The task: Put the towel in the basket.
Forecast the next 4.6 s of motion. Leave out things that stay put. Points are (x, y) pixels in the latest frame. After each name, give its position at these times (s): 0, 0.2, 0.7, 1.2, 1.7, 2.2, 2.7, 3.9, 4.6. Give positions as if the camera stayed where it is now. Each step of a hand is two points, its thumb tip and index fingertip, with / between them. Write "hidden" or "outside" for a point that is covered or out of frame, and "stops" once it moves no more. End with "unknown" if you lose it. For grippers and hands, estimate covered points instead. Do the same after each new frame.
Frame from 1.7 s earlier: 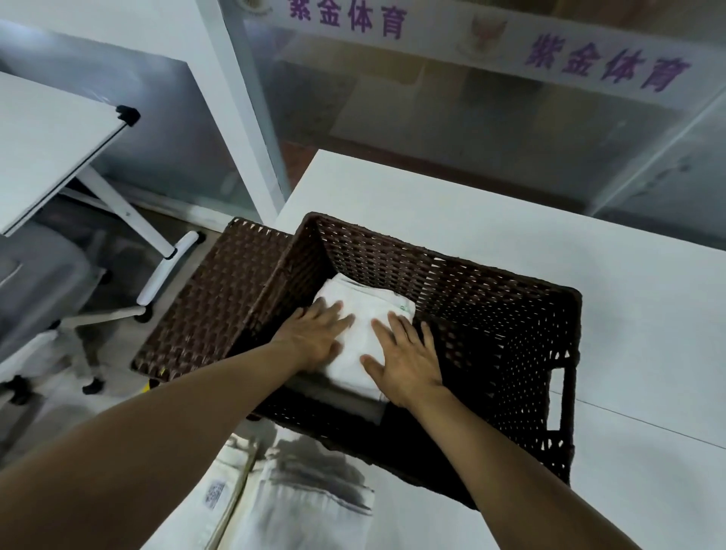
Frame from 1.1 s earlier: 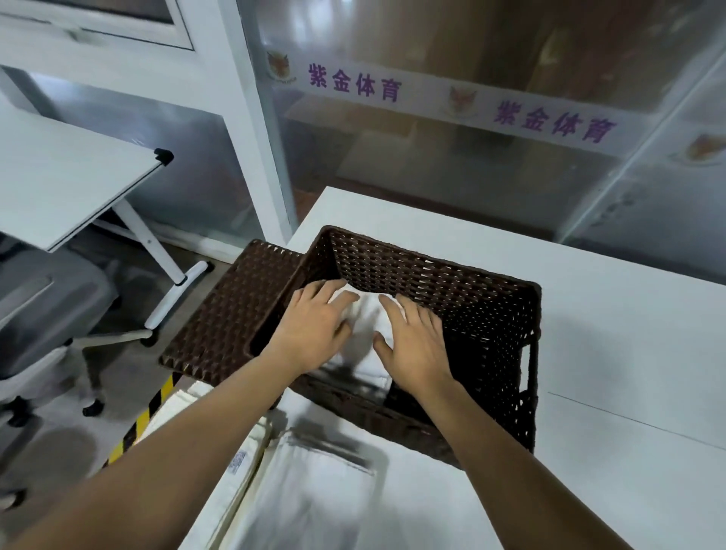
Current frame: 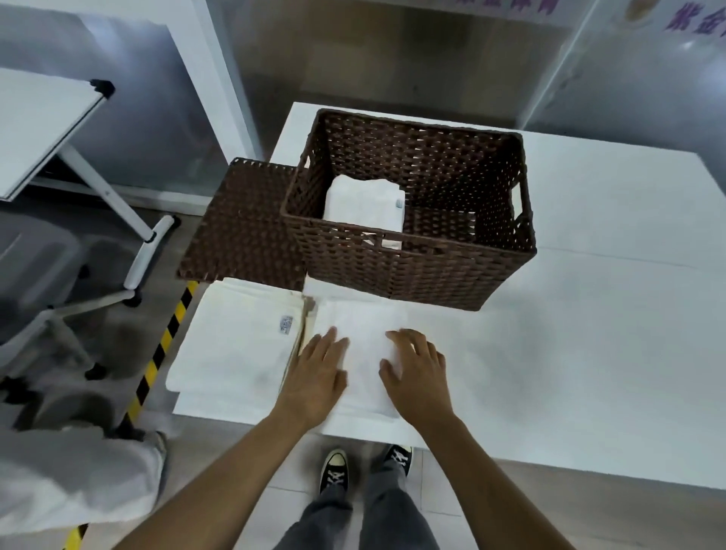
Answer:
stack of folded white and cream towels: (358, 354) (360, 357) (393, 357) (389, 359) (393, 352) (395, 383) (381, 428) (385, 360) (468, 121)
left hand: (342, 372)/(342, 340) (350, 375)/(347, 343) (377, 371)/(381, 342) (369, 370)/(370, 343) (384, 360)/(378, 332) (376, 395)/(379, 362) (360, 436)/(366, 403) (361, 384)/(362, 343) (435, 143)/(444, 95)
right hand: (385, 362)/(390, 336) (378, 370)/(387, 339) (418, 365)/(428, 339) (409, 367)/(412, 349) (396, 356)/(416, 322) (410, 388)/(427, 353) (394, 436)/(417, 397) (405, 382)/(426, 331) (491, 137)/(521, 71)

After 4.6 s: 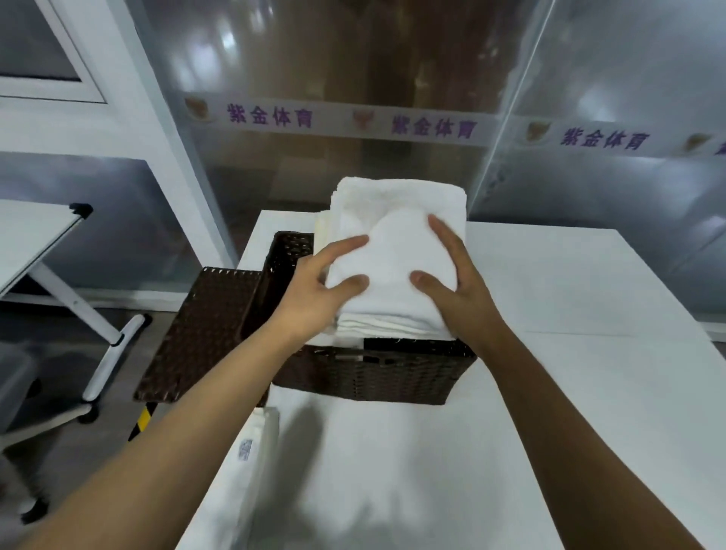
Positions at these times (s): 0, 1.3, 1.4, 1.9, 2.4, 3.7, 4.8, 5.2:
stack of folded white and cream towels: (394, 259) (408, 313) stops
folded cream towel stack with label: (233, 482) (233, 482) (233, 482) (233, 482) (233, 482) (283, 456) (318, 450) (316, 454)
left hand: (366, 282)/(369, 244) (403, 325)/(399, 302) (402, 325)/(398, 303) (388, 304)/(388, 285) (348, 305)/(348, 292) (287, 486)/(260, 446) (303, 461)/(287, 459) (308, 458)/(287, 454)
right hand: (413, 272)/(429, 222) (404, 324)/(409, 297) (403, 324)/(407, 296) (407, 301)/(407, 276) (369, 300)/(368, 275) (305, 465)/(328, 443) (333, 448)/(352, 442) (324, 440)/(337, 438)

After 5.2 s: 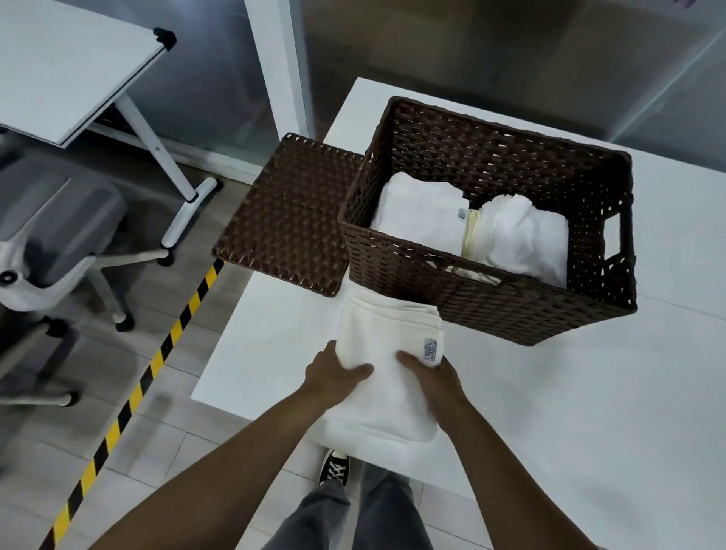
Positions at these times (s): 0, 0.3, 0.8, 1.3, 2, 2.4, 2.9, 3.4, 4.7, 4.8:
folded cream towel stack with label: (383, 363) (372, 372) (370, 353) (463, 178) (436, 191) (421, 205) (425, 194) stops
folded white towel: hidden hidden hidden (365, 367) (365, 367) (365, 367) (365, 367) (365, 367) (374, 365) (379, 360)
left hand: (376, 365)/(349, 352) (366, 371)/(343, 354) (332, 378)/(344, 350) (415, 173)/(401, 161) (411, 183)/(391, 137) (388, 216)/(404, 180) (420, 203)/(432, 172) (382, 298)/(396, 271) (364, 376)/(357, 350) (364, 373)/(355, 341)
right hand: (395, 352)/(405, 354) (382, 364)/(383, 357) (399, 352)/(387, 333) (510, 145)/(494, 151) (455, 168)/(477, 171) (443, 195)/(450, 171) (463, 186)/(468, 160) (449, 286)/(456, 251) (405, 372)/(383, 378) (411, 371)/(384, 371)

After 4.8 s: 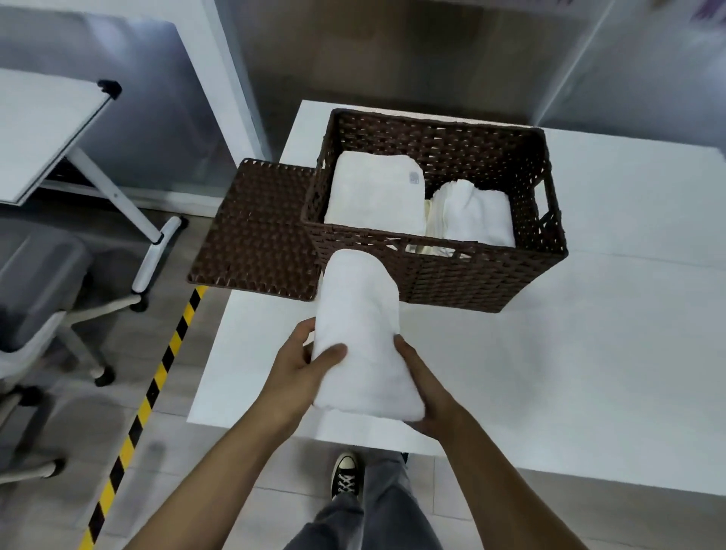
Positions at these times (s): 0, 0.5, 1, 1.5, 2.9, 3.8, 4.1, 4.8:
folded white towel: (363, 338) (393, 267) (463, 201) (504, 172) (474, 206) stops
left hand: (347, 344)/(335, 319) (356, 270)/(321, 201) (448, 193)/(457, 122) (494, 163)/(497, 114) (467, 202)/(472, 176) (259, 184)/(256, 159) (235, 243)/(231, 227) (256, 305)/(253, 277)
right hand: (393, 342)/(370, 349) (443, 273)/(457, 231) (503, 186)/(524, 145) (554, 144)/(574, 106) (491, 198)/(491, 172) (297, 158)/(289, 125) (239, 229)/(227, 202) (304, 320)/(298, 286)

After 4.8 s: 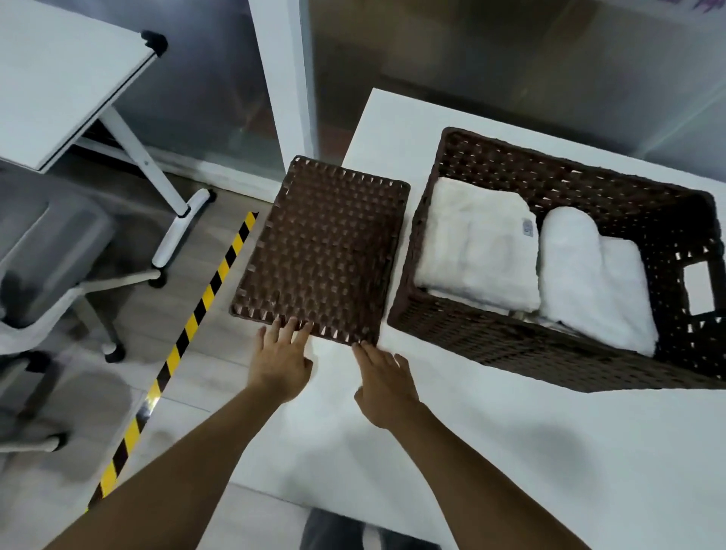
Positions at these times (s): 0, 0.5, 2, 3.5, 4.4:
brown woven basket lid: (324, 249) (303, 350) (494, 532) (543, 248) (557, 251)
left hand: (308, 357)/(307, 319) (355, 483)/(349, 445) outside/(366, 510) (429, 237)/(430, 207) (480, 235)/(475, 195)
right hand: (362, 383)/(358, 339) (406, 448)/(401, 405) outside outside outside

